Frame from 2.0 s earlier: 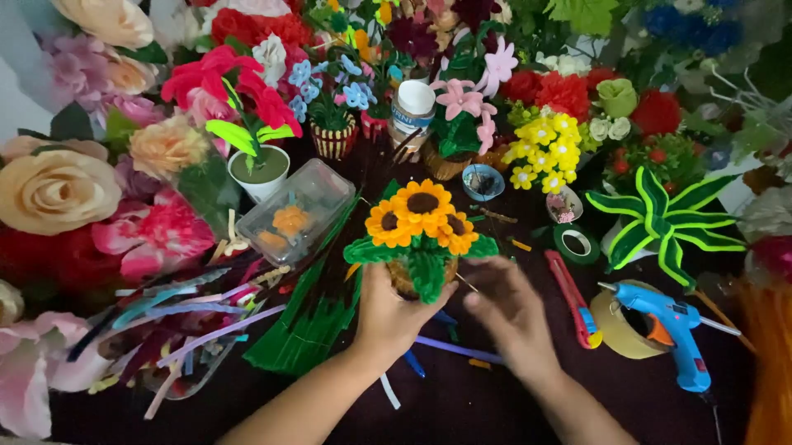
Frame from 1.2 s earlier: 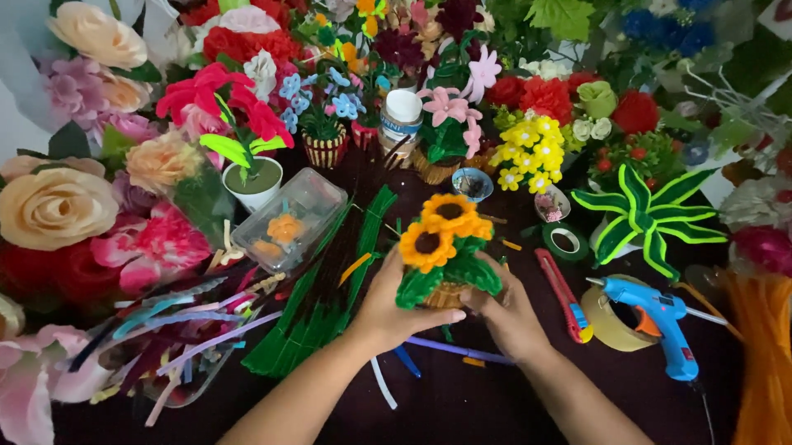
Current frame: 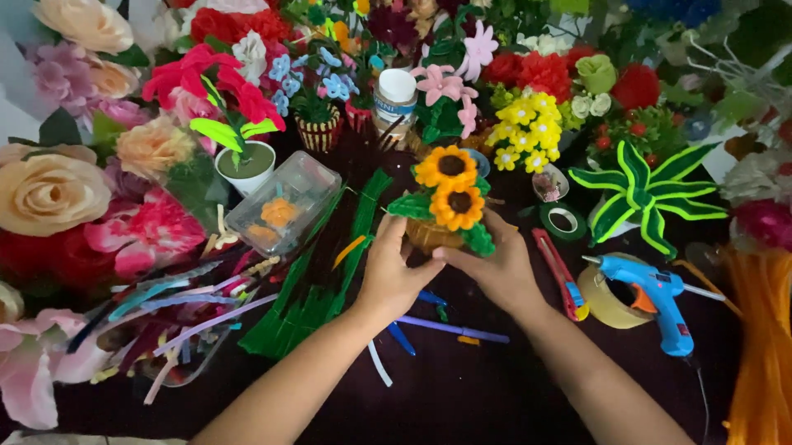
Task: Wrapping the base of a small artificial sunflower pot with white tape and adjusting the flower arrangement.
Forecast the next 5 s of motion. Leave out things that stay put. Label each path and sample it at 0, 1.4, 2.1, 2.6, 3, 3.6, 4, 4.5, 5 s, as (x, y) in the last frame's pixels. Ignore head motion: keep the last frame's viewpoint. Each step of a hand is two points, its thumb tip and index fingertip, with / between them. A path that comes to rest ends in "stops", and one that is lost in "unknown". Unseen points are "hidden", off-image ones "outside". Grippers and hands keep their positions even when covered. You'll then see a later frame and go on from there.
sunflower arrangement in small woven pot: (443, 208) (426, 248) (430, 244) (431, 243) (429, 244) stops
left hand: (443, 258)/(420, 203) (417, 275)/(421, 273) (434, 257)/(423, 264) (439, 259)/(426, 269) (437, 259)/(424, 269) (437, 259)/(419, 272) (436, 260)/(418, 277) (413, 278)/(410, 260) (381, 279)/(383, 254)
right hand: (433, 251)/(455, 207) (472, 268)/(464, 229) (457, 259)/(452, 247) (457, 258)/(451, 244) (454, 258)/(449, 241) (456, 255)/(450, 241) (456, 253)/(450, 242) (491, 264)/(475, 237) (450, 294)/(475, 236)

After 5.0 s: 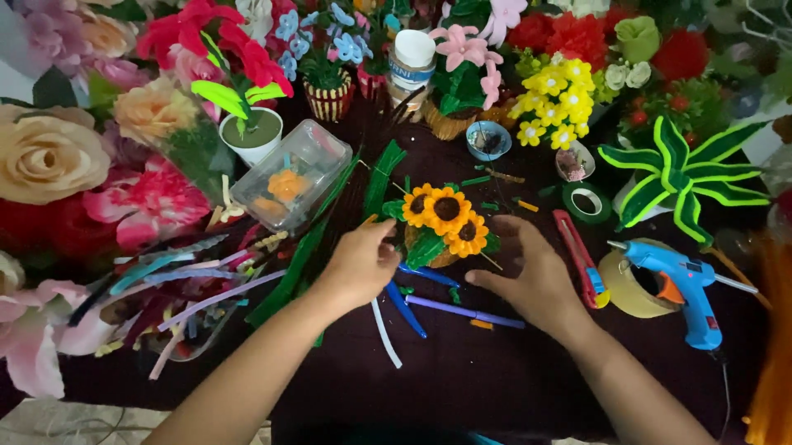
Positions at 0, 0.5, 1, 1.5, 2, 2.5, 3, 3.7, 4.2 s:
sunflower arrangement in small woven pot: (439, 227) (464, 210) (440, 194) (433, 196) (434, 196) (406, 171) (379, 130) (444, 165) (447, 163)
purple pen: (464, 311) (464, 311) (464, 311) (464, 311) (464, 311) (464, 311) (438, 306) (470, 301) (470, 301)
left hand: (393, 261)/(395, 234) (448, 256)/(421, 214) (460, 253)/(449, 228) (473, 255)/(449, 209) (461, 254)/(451, 215) (418, 247)/(406, 211) (405, 185)/(392, 156) (459, 229)/(432, 162) (472, 217)/(425, 148)
right hand: (465, 279)/(493, 218) (467, 247)/(476, 219) (503, 239)/(545, 193) (449, 239)/(448, 215) (453, 253)/(456, 222) (475, 227)/(481, 210) (439, 283)/(436, 270) (443, 243)/(461, 182) (428, 220)/(461, 157)

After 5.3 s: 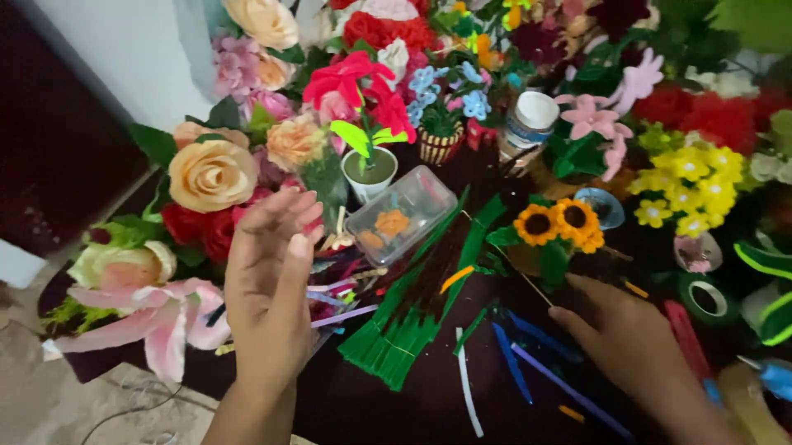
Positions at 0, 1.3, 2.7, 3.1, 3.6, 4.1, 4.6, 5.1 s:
clear plastic bag of green moss: (323, 180) (306, 183) (436, 230) (390, 208) (377, 220) stops
tuft of green moss: hidden hidden hidden (499, 211) (639, 234) (592, 302) (567, 298) (562, 294)
left hand: (298, 240)/(290, 197) (337, 227)/(219, 166) (391, 271)/(424, 214) (366, 266)/(375, 193) (429, 284)/(378, 197) (524, 252)/(535, 220) (548, 279)/(504, 191) (568, 244)/(558, 212)
right hand: (556, 313)/(570, 277) (313, 167)/(312, 165) (443, 260)/(441, 240) (501, 222)/(508, 217) (643, 240)/(645, 234) (594, 305)/(598, 297) (571, 298)/(571, 292) (565, 293)/(563, 287)

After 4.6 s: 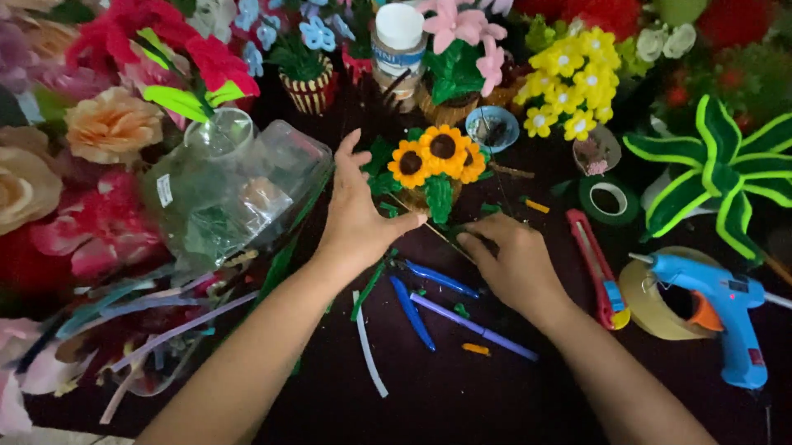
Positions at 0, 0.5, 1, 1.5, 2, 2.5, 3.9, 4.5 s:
sunflower arrangement in small woven pot: (432, 172) (437, 173) (436, 170) (430, 162) (429, 146) (394, 136) (409, 165) (423, 175)
tuft of green moss: (458, 232) (449, 231) (435, 229) (437, 223) (442, 215) (421, 196) hidden hidden
left hand: (420, 220)/(354, 132) (432, 178)/(416, 143) (407, 203)/(373, 138) (416, 206)/(402, 177) (429, 190)/(402, 125) (404, 192)/(374, 133) (423, 208)/(384, 160) (424, 220)/(387, 159)
right hand: (459, 233)/(462, 225) (450, 229)/(451, 222) (437, 228)/(441, 220) (437, 215)/(433, 202) (441, 211)/(430, 192) (438, 204)/(436, 188) (444, 230)/(442, 194) (445, 238)/(432, 199)

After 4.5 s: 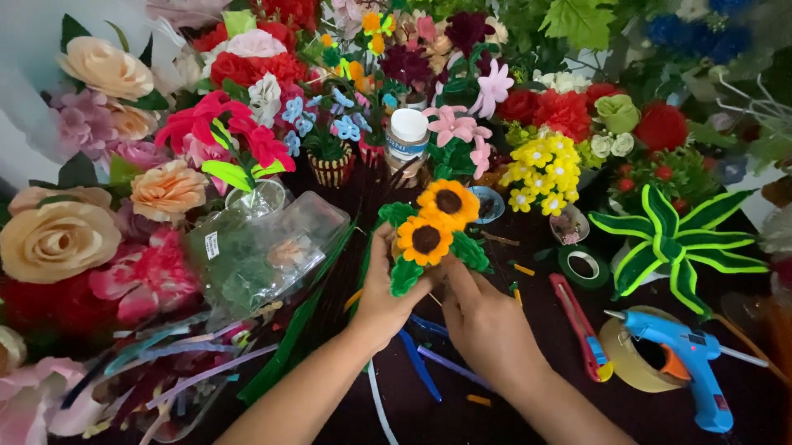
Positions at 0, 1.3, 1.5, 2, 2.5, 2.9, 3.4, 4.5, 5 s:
sunflower arrangement in small woven pot: (431, 239) (415, 255) (418, 257) (416, 246) (420, 258) stops
left hand: (433, 275)/(402, 225) (384, 285)/(384, 297) (409, 303)/(416, 297) (415, 283)/(396, 287) (430, 297)/(415, 296) (436, 301)/(433, 275) (439, 301)/(427, 232) (435, 300)/(410, 298) (432, 294)/(413, 291)
right hand: (451, 291)/(440, 258) (486, 279)/(478, 258) (474, 279)/(479, 263) (467, 281)/(474, 267) (462, 281)/(475, 274) (451, 287)/(452, 277) (449, 283)/(443, 273) (459, 273)/(459, 264) (457, 283)/(444, 271)

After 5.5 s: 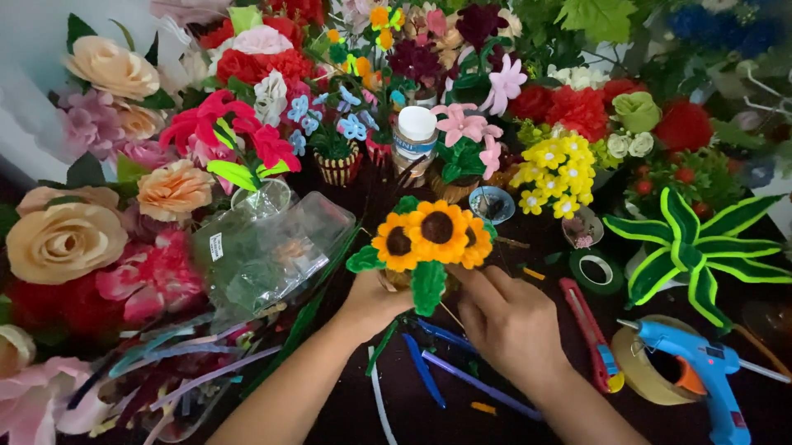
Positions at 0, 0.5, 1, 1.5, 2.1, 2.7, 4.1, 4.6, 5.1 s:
sunflower arrangement in small woven pot: (427, 251) (427, 253) (413, 240) (421, 247) (416, 244) (442, 246) (440, 248) (408, 228) (164, 169)
left hand: (436, 290)/(421, 286) (441, 293)/(434, 268) (437, 286)/(416, 242) (439, 280)/(408, 244) (453, 281)/(414, 245) (444, 297)/(411, 260) (451, 298)/(421, 239) (439, 277)/(416, 240) (237, 200)/(167, 182)
right hand: (472, 289)/(454, 269) (476, 291)/(455, 261) (450, 324)/(431, 293) (430, 317)/(430, 271) (432, 315)/(423, 265) (451, 281)/(443, 268) (509, 257)/(476, 234) (481, 250)/(477, 259) (305, 234)/(299, 227)

